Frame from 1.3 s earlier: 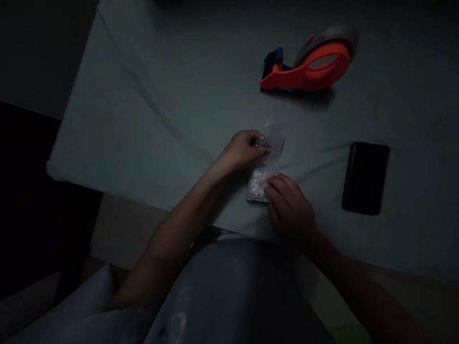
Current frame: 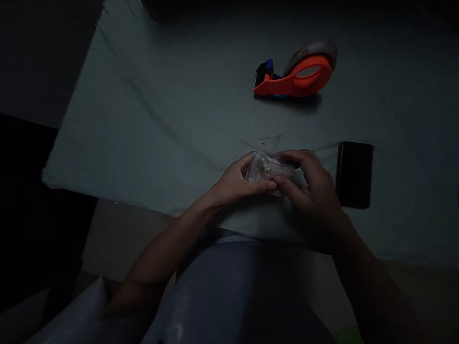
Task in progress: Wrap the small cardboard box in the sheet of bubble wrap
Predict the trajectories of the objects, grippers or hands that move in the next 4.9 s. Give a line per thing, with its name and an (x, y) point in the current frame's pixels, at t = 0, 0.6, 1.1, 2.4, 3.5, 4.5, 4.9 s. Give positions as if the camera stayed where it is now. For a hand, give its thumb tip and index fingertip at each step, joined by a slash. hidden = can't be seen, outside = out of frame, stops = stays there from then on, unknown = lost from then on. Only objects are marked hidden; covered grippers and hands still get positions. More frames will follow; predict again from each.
small white and red cardboard box: (267, 173) (261, 184) (261, 190) (268, 200) (255, 186) (255, 186) (264, 183)
clear bubble wrap sheet: (265, 167) (259, 181) (258, 188) (266, 197) (257, 170) (252, 180) (251, 178)
left hand: (278, 182)/(273, 166) (271, 197)/(270, 170) (267, 206)/(274, 176) (263, 212)/(272, 188) (226, 185)/(235, 171) (225, 221)/(226, 221) (255, 236)/(268, 228)
right hand: (279, 176)/(279, 156) (276, 191)/(268, 193) (262, 207)/(261, 202) (284, 176)/(277, 178) (286, 189)/(289, 177) (276, 225)/(281, 226) (271, 192)/(269, 188)

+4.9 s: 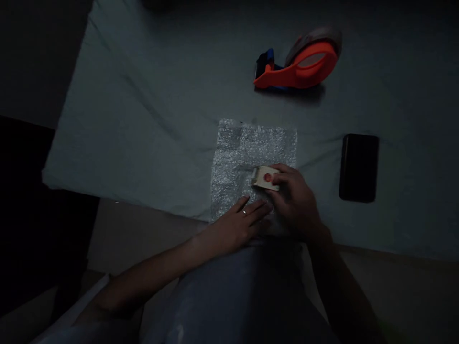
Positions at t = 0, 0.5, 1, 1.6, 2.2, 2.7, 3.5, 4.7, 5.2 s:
small white and red cardboard box: (266, 178) (315, 181) (259, 177) (260, 176) (256, 175) (256, 176) hidden (266, 181) hidden
clear bubble wrap sheet: (252, 174) (251, 173) (258, 170) (258, 156) (261, 153) (258, 153) (276, 152) (274, 157) (259, 153)
left hand: (258, 232)/(271, 224) (255, 225)/(268, 218) (263, 226)/(274, 218) (257, 178)/(252, 177) (244, 157)/(242, 156) (221, 169)/(216, 175) (255, 164)/(264, 144) (262, 187)/(266, 183) (263, 189)/(267, 184)
right hand: (273, 187)/(272, 183) (314, 192)/(323, 185) (264, 186)/(263, 181) (286, 186)/(289, 191) (261, 187)/(255, 176) (261, 187)/(255, 177) (265, 189)/(255, 179) (278, 178)/(297, 160) (270, 180)/(284, 157)

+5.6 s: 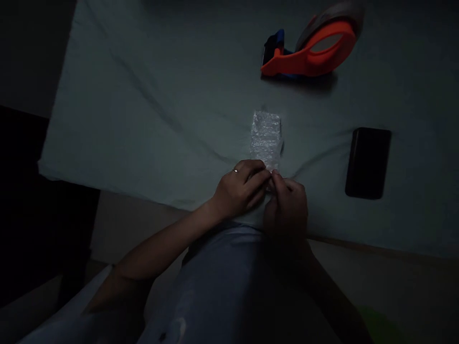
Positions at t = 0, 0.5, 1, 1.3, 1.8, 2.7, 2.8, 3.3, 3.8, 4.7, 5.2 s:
small white and red cardboard box: hidden hidden hidden hidden (263, 174) (264, 166) (267, 168) (271, 171) (268, 195) (264, 203) (262, 204)
clear bubble wrap sheet: (266, 148) (266, 148) (269, 136) (268, 147) (269, 149) (263, 152) (265, 155) (268, 171) (268, 191) (260, 196) (259, 196)
left hand: (265, 183)/(272, 174) (264, 185)/(274, 174) (279, 147)/(272, 152) (262, 147)/(259, 145) (268, 141)/(267, 141) unknown
right hand: (275, 196)/(270, 168) (274, 193)/(270, 178) (271, 192)/(264, 180) (269, 192)/(264, 178) (274, 188)/(263, 179) (270, 173)/(262, 150) (270, 173)/(264, 152) (268, 177)/(273, 158) (282, 169)/(284, 150) (274, 200)/(265, 191) (280, 206)/(269, 197)

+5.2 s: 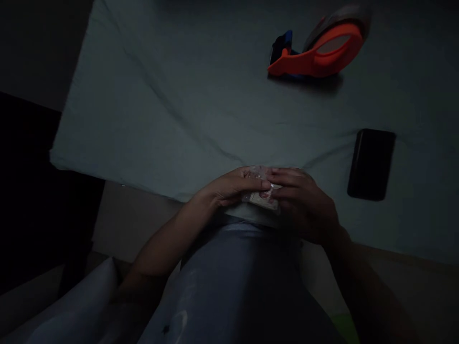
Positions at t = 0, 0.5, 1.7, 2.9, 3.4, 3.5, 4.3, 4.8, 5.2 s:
small white and red cardboard box: (265, 198) (267, 189) (265, 200) (266, 174) (266, 175) (266, 175) (266, 175) (266, 175) (316, 162)
clear bubble wrap sheet: (262, 190) (264, 183) (263, 197) (271, 156) (269, 158) (269, 156) (268, 157) (265, 164) (263, 164)
left hand: (279, 187)/(276, 184) (273, 166)/(280, 163) (270, 208)/(273, 193) (265, 180)/(260, 159) (243, 177)/(260, 165) (242, 176)/(257, 161) (231, 186)/(230, 190) (260, 224)/(269, 217) (259, 216)/(272, 209)
right hand: (282, 201)/(271, 191) (263, 201)/(273, 162) (281, 195)/(271, 191) (274, 177)/(278, 164) (295, 183)/(303, 160) (296, 184)/(300, 156) (300, 199)/(295, 198) (277, 194)/(279, 190) (311, 177)/(320, 172)

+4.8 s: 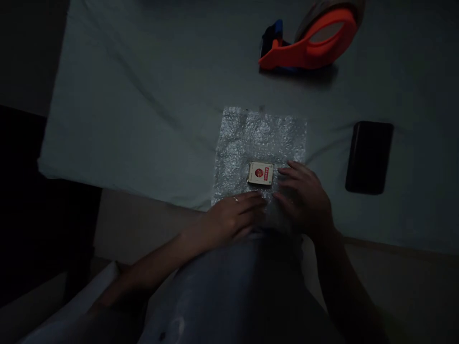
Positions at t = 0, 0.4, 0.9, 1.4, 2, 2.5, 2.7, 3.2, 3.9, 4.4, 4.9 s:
small white and red cardboard box: (260, 173) (311, 159) (331, 162) (264, 166) (261, 164) (262, 165) (262, 165) (257, 164) (263, 177) (261, 177) (258, 178)
clear bubble wrap sheet: (260, 163) (258, 162) (258, 161) (262, 158) (260, 159) (262, 149) (265, 142) (263, 138) (261, 152) (262, 152) (275, 152)
left hand: (257, 225)/(266, 217) (257, 216)/(270, 208) (256, 214)/(267, 207) (261, 214)/(270, 208) (260, 215)/(271, 208) (260, 187)/(257, 179) (252, 160)/(250, 158) (257, 146)/(247, 152) (236, 165)/(221, 176) (239, 168)/(227, 178) (249, 170)/(245, 140)
right hand: (273, 193)/(275, 189) (307, 174)/(316, 169) (327, 177)/(337, 173) (271, 176)/(270, 175) (269, 176)/(269, 175) (284, 187)/(283, 186) (291, 167)/(290, 173) (265, 177)/(258, 167) (266, 188)/(259, 180) (264, 188)/(257, 179) (260, 192)/(255, 178)

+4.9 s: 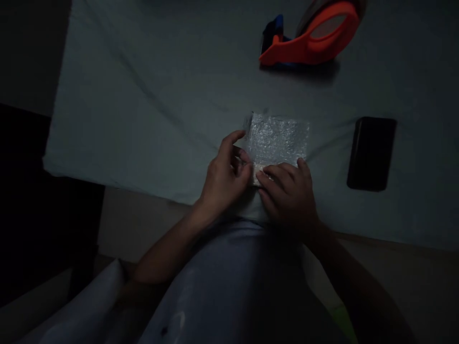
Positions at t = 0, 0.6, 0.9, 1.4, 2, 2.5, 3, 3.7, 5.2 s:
clear bubble wrap sheet: (276, 148) (278, 152) (278, 156) (269, 149) (258, 148) (258, 149) (260, 153) (262, 150) (270, 158)
left hand: (250, 167)/(247, 137) (258, 183)/(264, 178) (257, 186)/(269, 181) (261, 189)/(272, 182) (261, 190)/(271, 178) (263, 191)/(274, 182) (262, 192)/(266, 189) (264, 154)/(261, 154) (274, 149)/(275, 153)
right hand: (261, 189)/(256, 175) (268, 192)/(264, 176) (295, 185)/(313, 167) (278, 176)/(300, 151) (272, 185)/(290, 148) (277, 178)/(291, 147) (281, 189)/(277, 173) (267, 192)/(261, 177) (278, 168)/(266, 158)

